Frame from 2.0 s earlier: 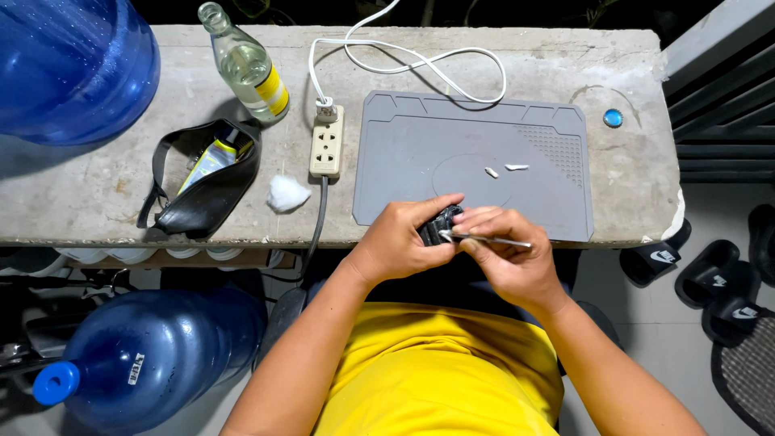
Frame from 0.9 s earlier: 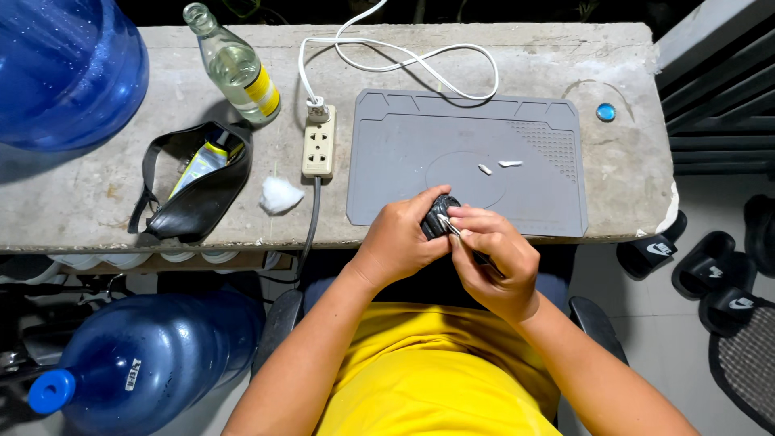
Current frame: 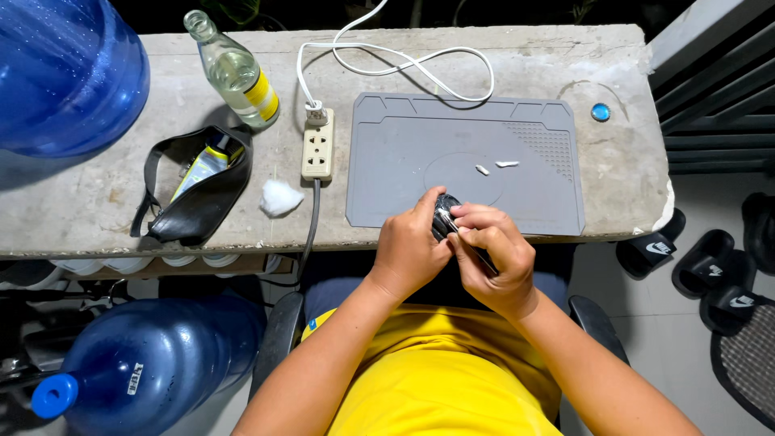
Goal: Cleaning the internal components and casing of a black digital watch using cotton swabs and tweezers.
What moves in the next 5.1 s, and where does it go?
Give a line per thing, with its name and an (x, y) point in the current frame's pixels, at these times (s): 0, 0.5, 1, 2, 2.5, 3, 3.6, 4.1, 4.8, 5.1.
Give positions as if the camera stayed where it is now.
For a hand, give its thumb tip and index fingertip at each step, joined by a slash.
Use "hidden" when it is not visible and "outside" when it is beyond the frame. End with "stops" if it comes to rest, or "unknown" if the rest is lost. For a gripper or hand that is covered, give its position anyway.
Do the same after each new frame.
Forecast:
metal tweezers: (470, 243) (474, 241) (471, 240) (468, 243) (472, 243) (469, 240) (473, 238) (472, 243) (472, 238) (488, 227)
small white cotton swab: (444, 214) (446, 212) (445, 215) (441, 217) (446, 219) (445, 220) (441, 219) (442, 221) (446, 218) (456, 204)
right hand: (448, 233)/(458, 238) (450, 229)/(463, 234) (449, 232)/(463, 239) (449, 234)/(463, 241) (451, 233)/(464, 240) (455, 233)/(470, 238) (450, 235)/(465, 237) (447, 234)/(461, 238) (451, 232)/(466, 235) (468, 217)/(481, 222)

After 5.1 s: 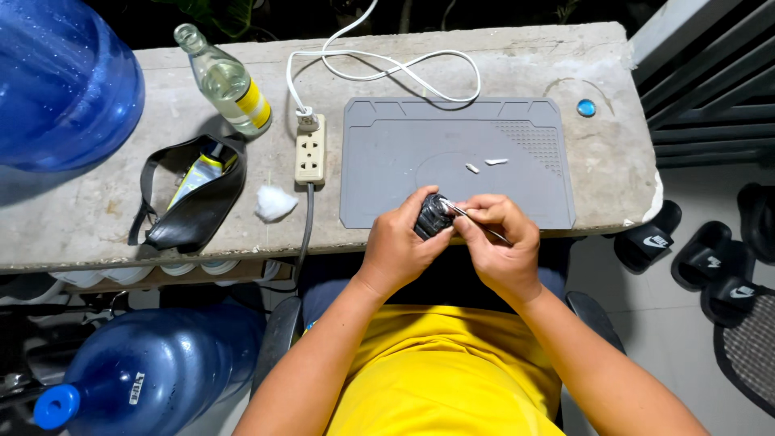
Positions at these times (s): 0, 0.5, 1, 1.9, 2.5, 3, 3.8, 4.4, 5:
black digital watch: (434, 214) (430, 215) (428, 214) (429, 213) (421, 207) (415, 192) (423, 198) (427, 202) (428, 206)
metal tweezers: (476, 223) (466, 228) (463, 228) (469, 240) (489, 226) (470, 226) (460, 229) stops
small white cotton swab: (444, 202) (433, 210) (430, 214) (433, 227) (450, 219) (433, 210) (443, 219) (447, 226) (450, 229)
left hand: (448, 232)/(432, 187) (444, 235)/(435, 190) (443, 237)/(441, 192) (445, 238)/(441, 192) (445, 231)/(442, 195) (432, 209)/(432, 201) (440, 218)/(442, 211) (442, 226)/(444, 221) (446, 230)/(448, 226)
right hand: (457, 215)/(469, 219) (444, 226)/(459, 225) (445, 227)/(460, 226) (442, 244)/(456, 244) (471, 224)/(486, 224) (461, 235)/(462, 226) (468, 232)/(456, 223) (469, 226)/(457, 230) (475, 228)/(457, 236)

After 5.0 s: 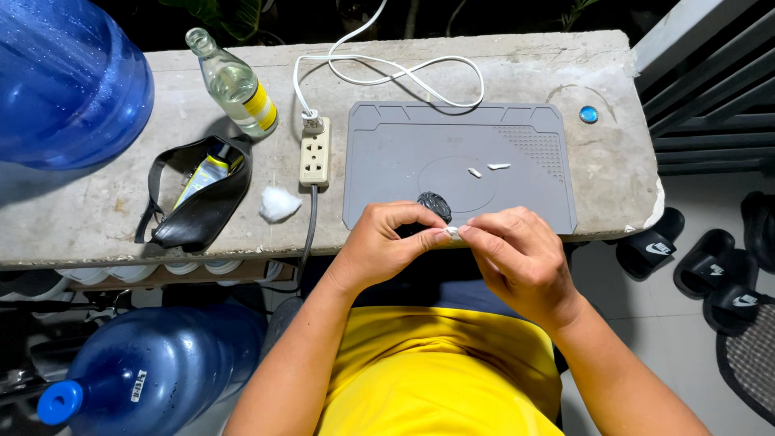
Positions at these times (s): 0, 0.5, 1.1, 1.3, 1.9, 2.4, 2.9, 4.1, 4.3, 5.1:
black digital watch: (431, 208) (420, 208) (439, 215) (432, 212) (420, 207) (419, 206) (422, 207) (407, 203) stops
metal tweezers: (464, 234) (488, 232) (478, 229) (493, 225) (472, 221) (459, 219) stops
small white cotton swab: (453, 231) (461, 224) (457, 223) (470, 211) (444, 205) (431, 206) stops
left hand: (449, 232)/(451, 228) (427, 212)/(440, 195) (441, 241)/(437, 187) (443, 228)/(438, 179) (440, 222)/(433, 180) (433, 220)/(422, 175) (436, 224)/(428, 178) (422, 200)/(424, 194) (425, 202)/(424, 194) (426, 206)/(425, 196)
right hand: (477, 231)/(460, 239) (476, 232)/(468, 230) (467, 227)/(462, 221) (479, 221)/(475, 215) (457, 220)/(451, 211) (447, 217)/(438, 206) (451, 220)/(440, 213) (448, 213)/(444, 200) (444, 213)/(440, 201) (444, 213)/(437, 208)

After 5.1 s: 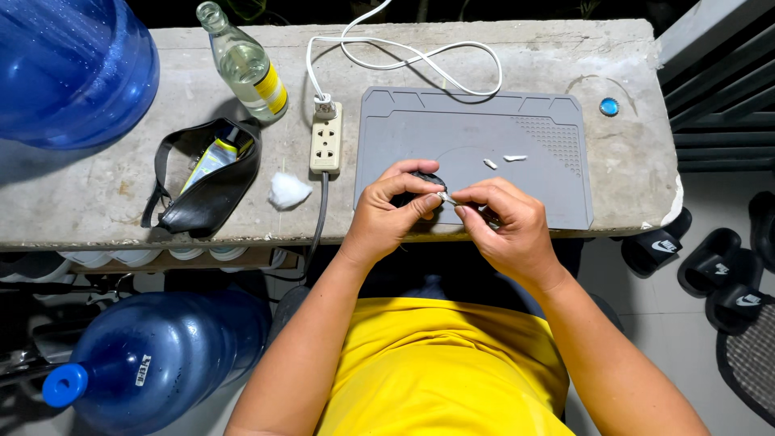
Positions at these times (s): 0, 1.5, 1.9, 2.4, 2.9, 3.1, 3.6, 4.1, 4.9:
black digital watch: (421, 191) (444, 200) (444, 201) stops
metal tweezers: (472, 210) (451, 204) (454, 206) (456, 209) (457, 209) (456, 205) (467, 207) (457, 207) (476, 213)
small white cotton swab: (443, 196) (441, 200) (444, 203) (447, 204) (448, 204) (447, 200) (455, 199) (447, 201) (463, 205)
left hand: (442, 196)/(440, 186) (453, 211)/(442, 174) (454, 213)/(443, 177) (453, 212)/(442, 175) (452, 210)/(442, 174) (454, 209)/(446, 176) (454, 216)/(444, 176) stops
right hand: (460, 204)/(454, 199) (467, 214)/(451, 208) (472, 212)/(453, 211) (466, 214)/(452, 212) (466, 213)/(454, 212) (467, 212)/(455, 209) (469, 210)/(460, 209) (467, 215)/(453, 212) (482, 219)/(466, 217)

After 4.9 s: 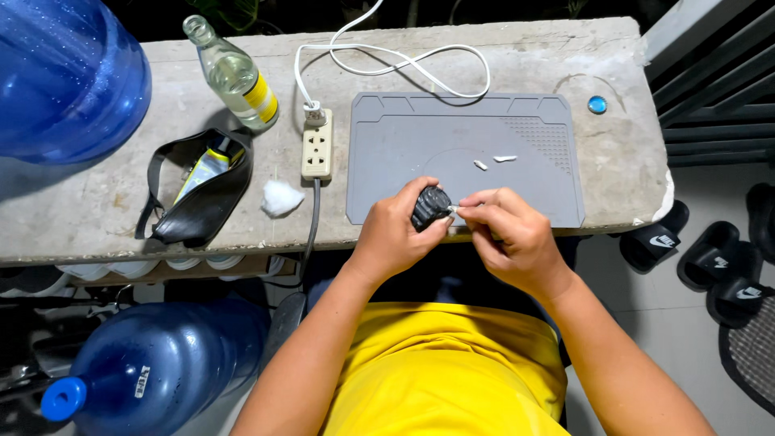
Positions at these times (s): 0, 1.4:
metal tweezers: (466, 216) (447, 231)
small white cotton swab: (453, 208) (432, 225)
left hand: (445, 223)/(435, 181) (446, 235)/(450, 189)
right hand: (472, 221)/(456, 220) (459, 233)/(441, 237)

